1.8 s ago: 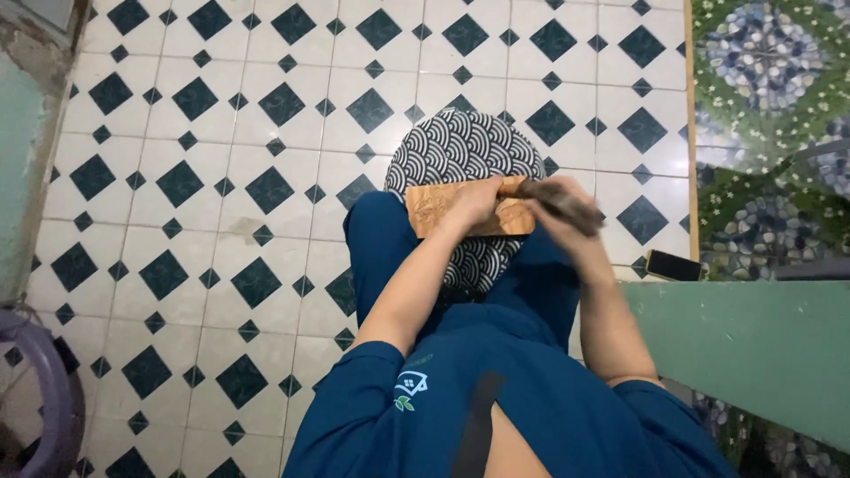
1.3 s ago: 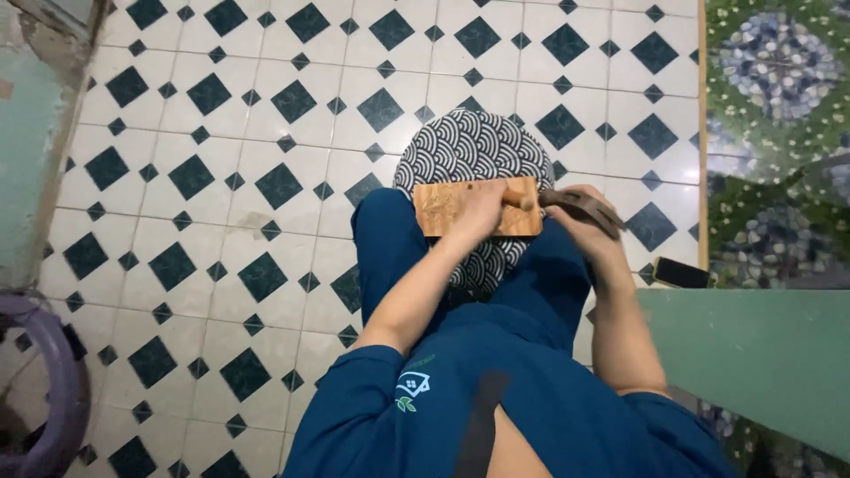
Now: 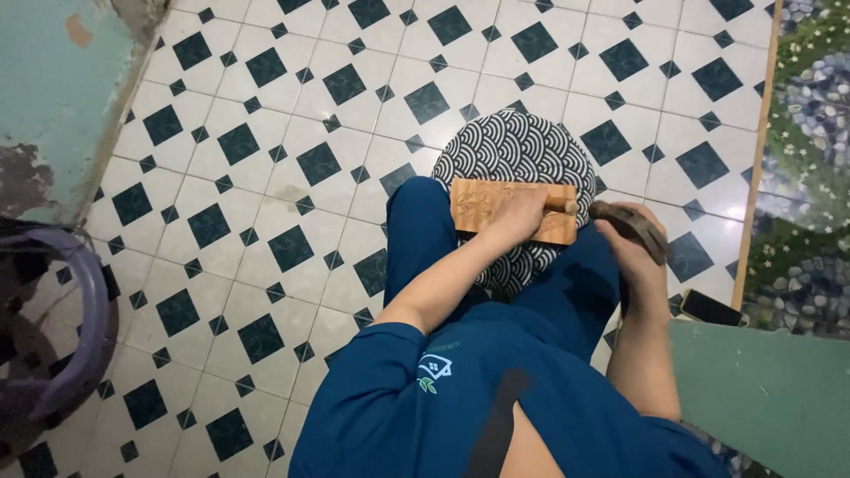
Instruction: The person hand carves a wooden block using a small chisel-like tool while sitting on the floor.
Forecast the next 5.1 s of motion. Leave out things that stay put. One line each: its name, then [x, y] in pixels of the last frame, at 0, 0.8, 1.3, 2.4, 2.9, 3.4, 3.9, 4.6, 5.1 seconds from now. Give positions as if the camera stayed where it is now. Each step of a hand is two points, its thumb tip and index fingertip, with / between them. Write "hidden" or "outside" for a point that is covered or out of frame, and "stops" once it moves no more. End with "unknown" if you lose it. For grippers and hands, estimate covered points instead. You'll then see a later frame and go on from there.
claw hammer: [632, 227] [612, 219] [629, 229] [613, 225] [620, 212] [620, 221] [647, 249] [610, 235] [630, 236]
left hand: [549, 210]/[542, 203] [541, 205]/[541, 205] [536, 207]/[543, 189] [547, 207]/[548, 197] [549, 201]/[547, 194] [542, 196]/[539, 197] [551, 212]/[550, 209] [529, 223]/[534, 201] [535, 223]/[539, 205]
right hand: [588, 218]/[610, 206] [575, 207]/[591, 198] [587, 220]/[607, 205] [564, 221]/[584, 207] [575, 199]/[588, 196] [574, 216]/[593, 208] [600, 240]/[619, 222] [565, 231]/[582, 218] [588, 222]/[604, 204]

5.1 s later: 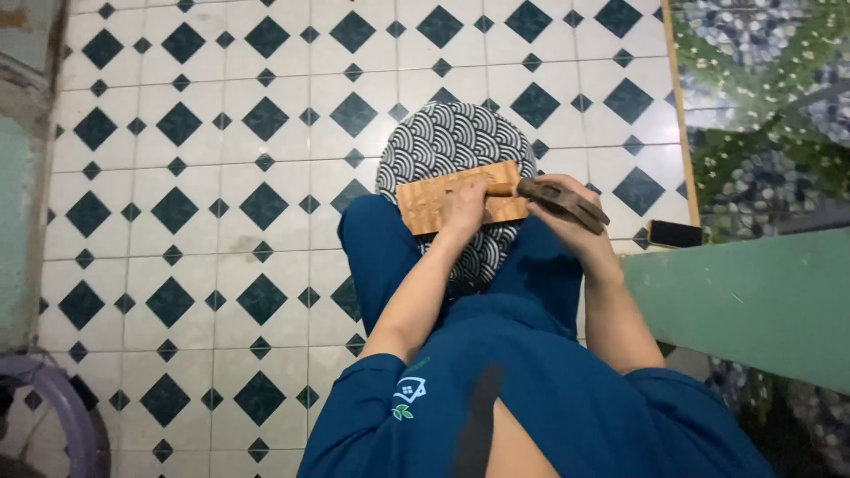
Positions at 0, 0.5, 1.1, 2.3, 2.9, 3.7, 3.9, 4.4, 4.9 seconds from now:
claw hammer: [566, 203] [558, 196] [585, 211] [553, 214] [551, 208] [589, 196] [566, 201] [557, 205] [591, 197]
left hand: [485, 206]/[484, 188] [488, 181]/[493, 180] [488, 199]/[490, 194] [488, 191]/[489, 195] [491, 183]/[494, 188] [485, 179]/[485, 184] [492, 189]/[490, 190] stops
right hand: [524, 199]/[535, 178] [514, 189]/[527, 181] [548, 213]/[563, 192] [505, 212]/[527, 204] [497, 205]/[516, 194] [548, 196]/[561, 171] [535, 213]/[540, 182] [504, 205]/[527, 194] [534, 180]/[563, 178]

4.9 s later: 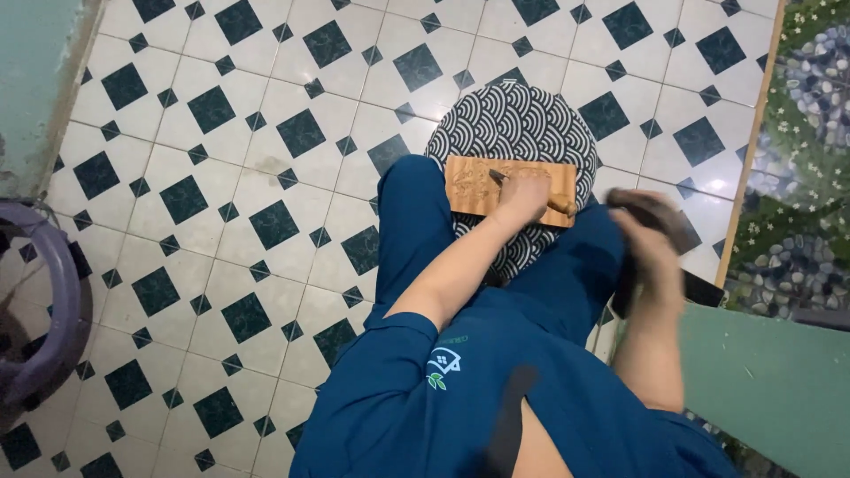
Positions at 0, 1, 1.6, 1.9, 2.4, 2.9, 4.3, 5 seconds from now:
claw hammer: [649, 220] [654, 233] [607, 217] [627, 231] [597, 219] [588, 230] [607, 236] [612, 219]
right hand: [597, 189]/[622, 195] [613, 239]/[630, 206] [572, 225]/[581, 201] [582, 225]/[599, 213] [553, 225]/[566, 205] [544, 237]/[559, 219] [562, 231]/[574, 219] [577, 226]/[593, 197]

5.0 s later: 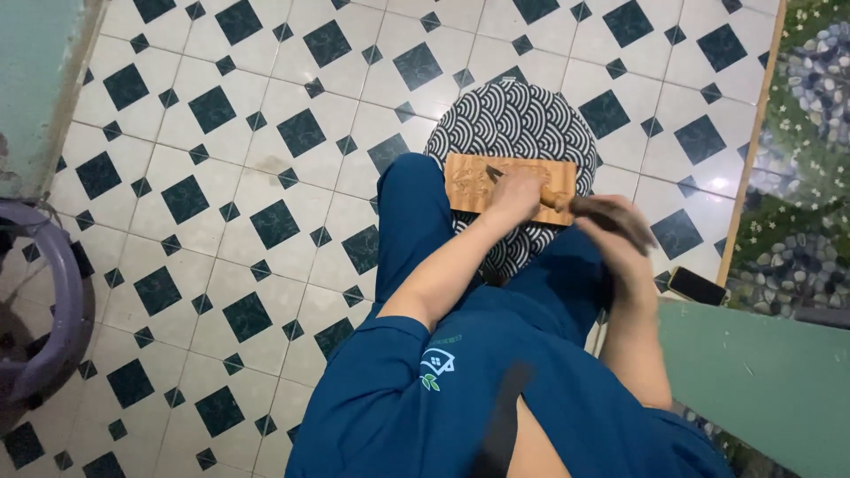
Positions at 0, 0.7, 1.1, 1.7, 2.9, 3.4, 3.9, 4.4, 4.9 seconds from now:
claw hammer: [614, 220] [635, 238] [597, 225] [625, 231] [627, 242] [616, 227] [612, 244] [582, 233] [584, 242]
right hand: [578, 228]/[594, 199] [582, 230]/[601, 208] [547, 219]/[568, 200] [581, 217]/[593, 211] [577, 235]/[594, 225] [576, 233]/[587, 209] [563, 234]/[582, 229] [540, 231]/[555, 225] [555, 231]/[558, 238]

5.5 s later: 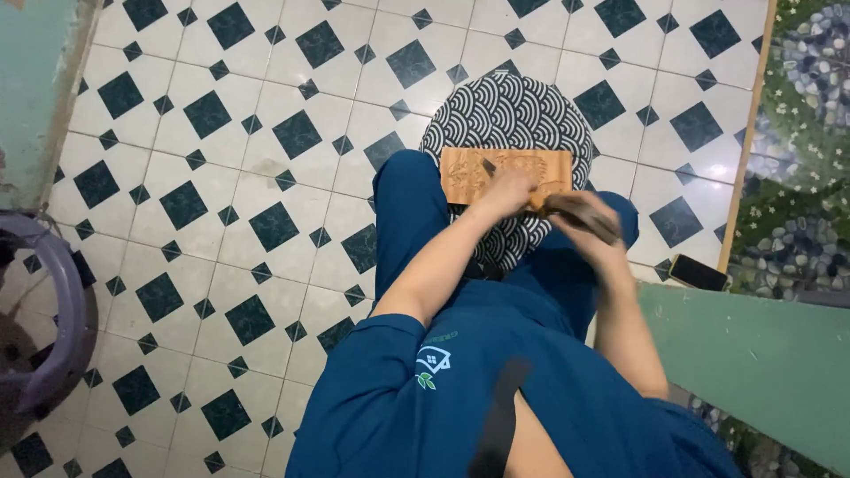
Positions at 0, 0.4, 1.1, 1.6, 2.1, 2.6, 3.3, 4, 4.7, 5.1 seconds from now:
claw hammer: [583, 215] [605, 213] [624, 203] [584, 206] [612, 211] [627, 194] [635, 208] [595, 228] [589, 230] [588, 239]
left hand: [530, 192]/[528, 192] [529, 187]/[536, 176] [537, 190]/[544, 182] [530, 179]/[537, 172] [536, 193]/[536, 183] [529, 184]/[536, 175] [534, 200]/[544, 187] [528, 204]/[538, 196] [525, 206]/[536, 196] [522, 204]/[531, 199]
right hand: [541, 211]/[551, 193] [559, 208]/[579, 197] [575, 181]/[593, 174] [540, 208]/[557, 182] [577, 205]/[597, 187] [587, 170]/[600, 173] [588, 201]/[610, 186] [552, 234]/[564, 222] [551, 230]/[565, 213] [547, 245]/[559, 231]

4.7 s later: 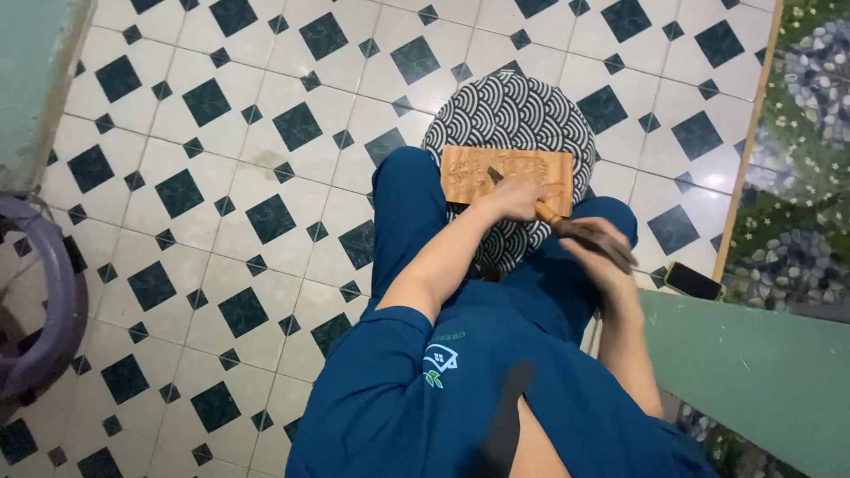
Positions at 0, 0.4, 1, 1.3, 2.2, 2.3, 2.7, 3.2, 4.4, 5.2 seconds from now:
wooden-handled chisel: [523, 195] [523, 196] [520, 195] [520, 197] [516, 199] [516, 198] [516, 195] [528, 193] [523, 169] [536, 179]
claw hammer: [595, 242] [593, 250] [592, 238] [612, 228] [602, 256] [613, 247] [600, 257] [596, 245] [595, 179] [651, 198]
left hand: [530, 215]/[540, 206] [527, 214]/[536, 209] [528, 212]/[541, 205] [527, 216]/[533, 209] [523, 219]/[530, 211] [524, 217]/[530, 211] [524, 215]/[533, 206] [538, 203]/[537, 203] [530, 178]/[535, 176] [549, 187]/[546, 181]
right hand: [556, 240]/[571, 223] [552, 255]/[564, 241] [553, 236]/[566, 222] [566, 229]/[580, 213] [558, 245]/[573, 233] [571, 239]/[588, 224] [557, 252]/[569, 244] [555, 244]/[567, 227] [565, 177]/[584, 164] [616, 200]/[634, 173]

